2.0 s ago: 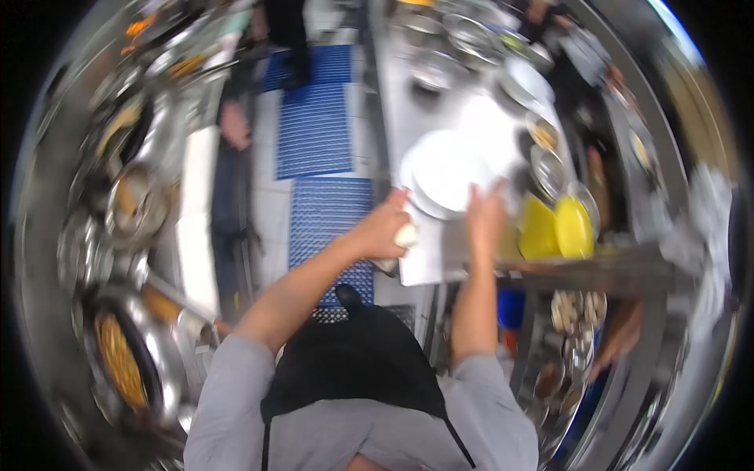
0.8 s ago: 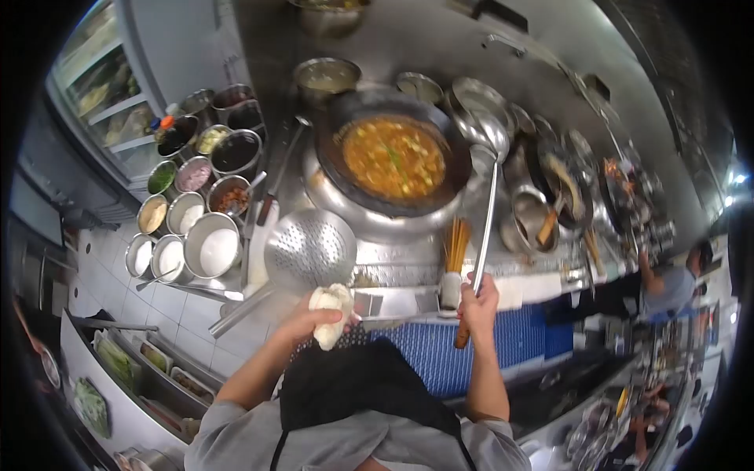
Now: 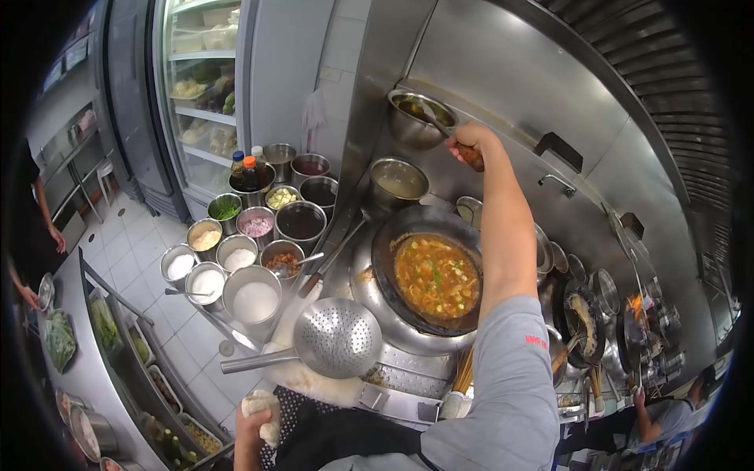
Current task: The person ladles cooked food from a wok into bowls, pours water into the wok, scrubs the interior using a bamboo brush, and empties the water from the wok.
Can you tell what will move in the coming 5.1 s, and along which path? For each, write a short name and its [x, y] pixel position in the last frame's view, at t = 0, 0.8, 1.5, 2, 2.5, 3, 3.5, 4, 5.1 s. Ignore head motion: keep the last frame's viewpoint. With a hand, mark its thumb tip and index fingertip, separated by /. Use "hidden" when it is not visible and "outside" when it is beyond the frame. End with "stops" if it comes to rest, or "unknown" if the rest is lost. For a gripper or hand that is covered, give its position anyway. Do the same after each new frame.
white folded cloth: [263, 414] [370, 397] [419, 329] [412, 309] [403, 304] [410, 302] [424, 324] [423, 325] [429, 327]
steel ladle with wooden handle: [443, 130] [490, 307] [487, 389] [477, 391] [477, 391] [477, 391] [477, 391] [477, 391] [492, 332]
large black wok: [434, 273] [434, 273] [434, 273] [441, 277] [440, 271] [437, 272] [446, 278] stops
left hand: [270, 412]/[269, 398] [382, 400]/[385, 380] [425, 305]/[427, 319] [422, 307]/[426, 311] [412, 293]/[417, 302] [414, 293]/[423, 297] [427, 311]/[430, 313] [427, 312]/[430, 318] [433, 313]/[434, 320]
right hand: [447, 142]/[449, 145] [495, 362]/[493, 346] [471, 417]/[480, 414] [417, 408]/[416, 406] [427, 434]/[417, 435] outside [420, 437]/[432, 430] [409, 429]/[418, 421] [486, 372]/[497, 352]

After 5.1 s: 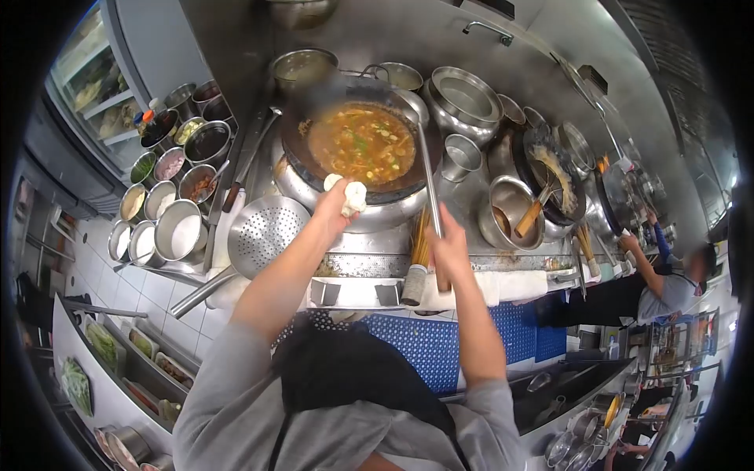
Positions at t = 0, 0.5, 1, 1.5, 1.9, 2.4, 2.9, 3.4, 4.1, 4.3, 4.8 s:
white folded cloth: [350, 194] [259, 294] [271, 287] [270, 283] [277, 281] [271, 287] [280, 286] [264, 295] [272, 286] [279, 276] [276, 272]
steel ladle with wooden handle: [429, 183] [394, 142] [379, 165] [408, 155] [382, 180] [416, 163] [397, 176] [394, 188] [387, 171] [411, 162] [410, 209]
left hand: [348, 178]/[354, 185] [255, 283]/[272, 281] [265, 277]/[285, 278] [266, 273]/[285, 275] [274, 271]/[294, 273] [270, 282]/[286, 276] [278, 278]/[297, 276] [266, 296]/[277, 282] [271, 283]/[288, 272] [282, 271]/[296, 263] [275, 265]/[291, 259]
right hand: [429, 231]/[438, 204] [401, 166]/[405, 156] [408, 202]/[406, 181] [413, 176]/[418, 169] [401, 212]/[401, 198] [421, 184]/[424, 177] [412, 208]/[415, 197] [408, 221]/[408, 210] [418, 216]/[416, 189] [443, 229]/[442, 196] [445, 258]/[443, 233]

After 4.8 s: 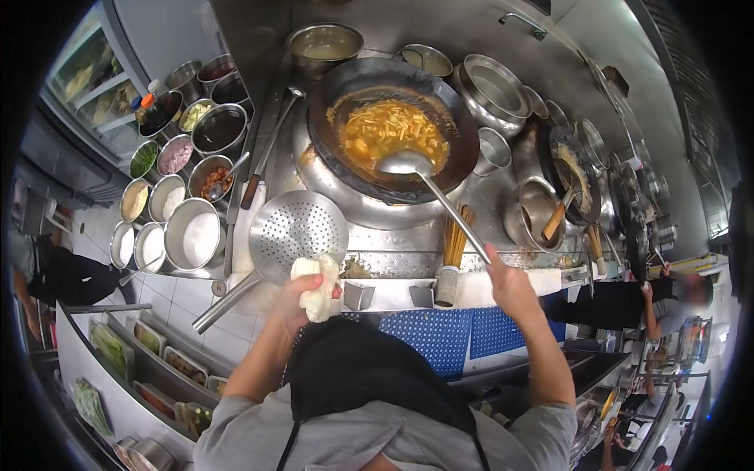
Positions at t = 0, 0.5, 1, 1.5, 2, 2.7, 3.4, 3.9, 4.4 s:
white folded cloth: [317, 285] [323, 288] [358, 242] [392, 195] [392, 195] [388, 200] [389, 341] [459, 410] [486, 390]
steel ladle with wooden handle: [454, 214] [421, 170] [484, 211] [458, 157] [465, 198] [437, 190] [500, 395] [550, 431] [537, 438]
large black wok: [392, 131] [392, 131] [392, 131] [394, 129] [397, 132] [396, 134] [469, 262] [535, 378] [537, 386]
left hand: [317, 280]/[331, 269] [325, 283]/[339, 271] [337, 210]/[366, 224] [393, 179]/[397, 181] [390, 180]/[393, 179] [388, 181]/[389, 179] [403, 332]/[404, 328] [474, 409]/[476, 402] [497, 389]/[499, 387]
right hand: [490, 271]/[490, 245] [447, 211]/[448, 189] [528, 269]/[527, 243] [480, 203]/[480, 179] [502, 241]/[498, 220] [456, 241]/[460, 224] [450, 441]/[467, 427] [516, 460]/[536, 444] [509, 458]/[524, 451]

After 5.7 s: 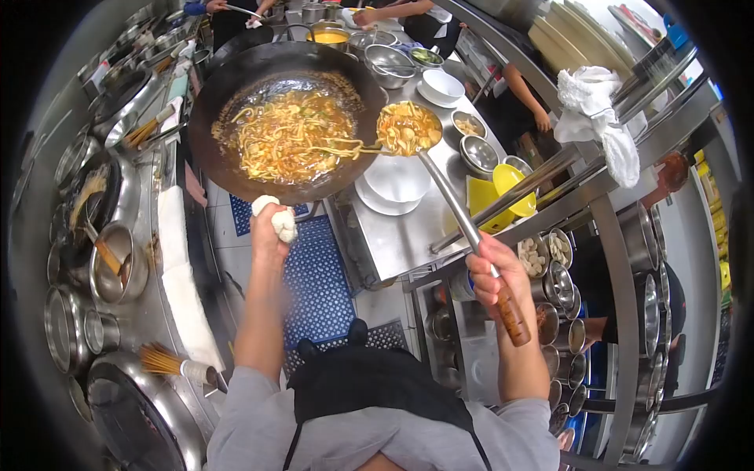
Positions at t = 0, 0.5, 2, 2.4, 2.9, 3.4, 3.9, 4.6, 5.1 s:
white folded cloth: [278, 220] [279, 191] [232, 287] [216, 304] [218, 311] [254, 229] [270, 189] [222, 277] [225, 312]
steel ladle with wooden handle: [454, 206] [437, 238] [288, 221] [287, 226] [238, 291] [400, 197] [433, 233] [425, 232] [279, 230]
large black wok: [286, 124] [312, 110] [215, 195] [188, 225] [207, 226] [259, 134] [299, 108] [241, 181] [222, 213]
left hand: [281, 207]/[279, 202] [282, 176]/[280, 176] [229, 273]/[228, 266] [212, 290]/[210, 286] [213, 295]/[211, 293] [254, 214]/[254, 210] [269, 171]/[271, 170] [221, 260]/[220, 257] [225, 298]/[221, 291]
right hand: [486, 242]/[472, 229] [437, 277]/[443, 254] [317, 271]/[317, 232] [307, 263]/[303, 245] [271, 294]/[252, 301] [445, 230]/[427, 220] [440, 272]/[439, 250] [443, 277]/[430, 258] [328, 277]/[313, 241]

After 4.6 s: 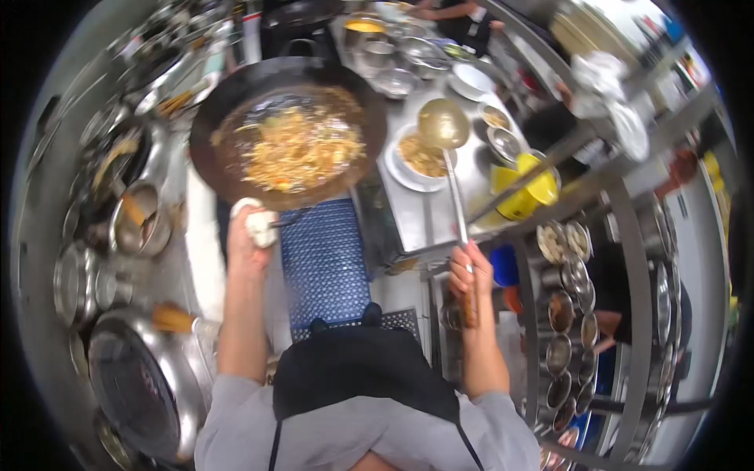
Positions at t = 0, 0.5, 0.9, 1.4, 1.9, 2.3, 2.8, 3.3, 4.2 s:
white folded cloth: [257, 224] [255, 258] [253, 261] [263, 251] [258, 258] [291, 193] [323, 151] [332, 112] [255, 238]
steel ladle with wooden handle: [456, 200] [321, 182] [354, 173] [346, 201] [287, 225] [419, 158] [483, 187] [465, 202] [419, 190]
large black wok: [289, 134] [268, 160] [262, 168] [245, 172] [264, 176] [316, 109] [349, 84] [373, 59] [274, 150]
left hand: [259, 207]/[258, 204] [257, 243]/[254, 237] [252, 245]/[252, 241] [261, 237]/[258, 233] [258, 243]/[256, 240] [291, 178]/[292, 177] [324, 135]/[324, 135] [334, 94]/[335, 97] [256, 222]/[255, 221]
right hand: [471, 244]/[459, 226] [363, 230]/[352, 196] [392, 217]/[383, 185] [362, 237]/[359, 217] [329, 234]/[303, 239] [463, 184]/[441, 177] [500, 226]/[488, 211] [464, 253]/[476, 228] [441, 254]/[433, 228]

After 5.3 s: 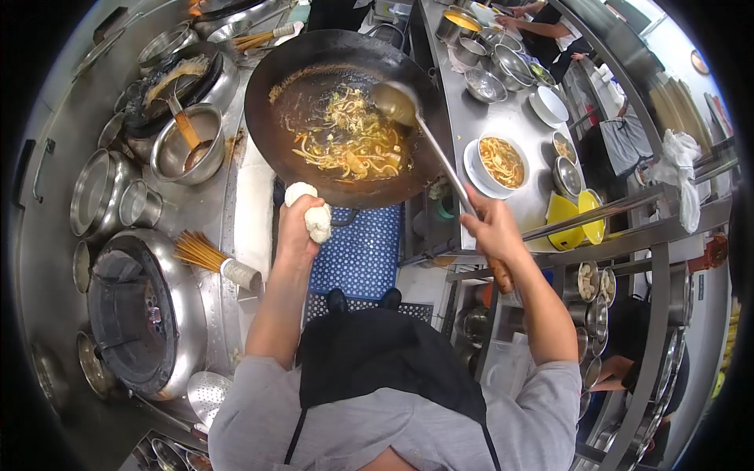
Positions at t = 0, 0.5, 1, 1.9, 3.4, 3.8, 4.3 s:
white folded cloth: [313, 215] [342, 213] [320, 223] [333, 192] [332, 231] [327, 234] [324, 238]
steel ladle with wooden handle: [448, 171] [425, 205] [370, 195] [545, 221] [437, 213] [376, 203] [436, 230]
large black wok: [348, 120] [341, 125] [353, 142] [401, 119] [354, 137] [348, 154] [350, 149]
left hand: [318, 198]/[316, 192] [343, 198]/[339, 191] [325, 209]/[322, 209] [340, 174]/[341, 175] [336, 215]/[331, 211] [331, 220]/[326, 216] [329, 223]/[323, 218]
right hand: [463, 224]/[465, 195] [430, 238]/[425, 227] [398, 233]/[384, 223] [542, 254]/[539, 240] [441, 248]/[435, 237] [416, 250]/[395, 235] [445, 270]/[438, 257]

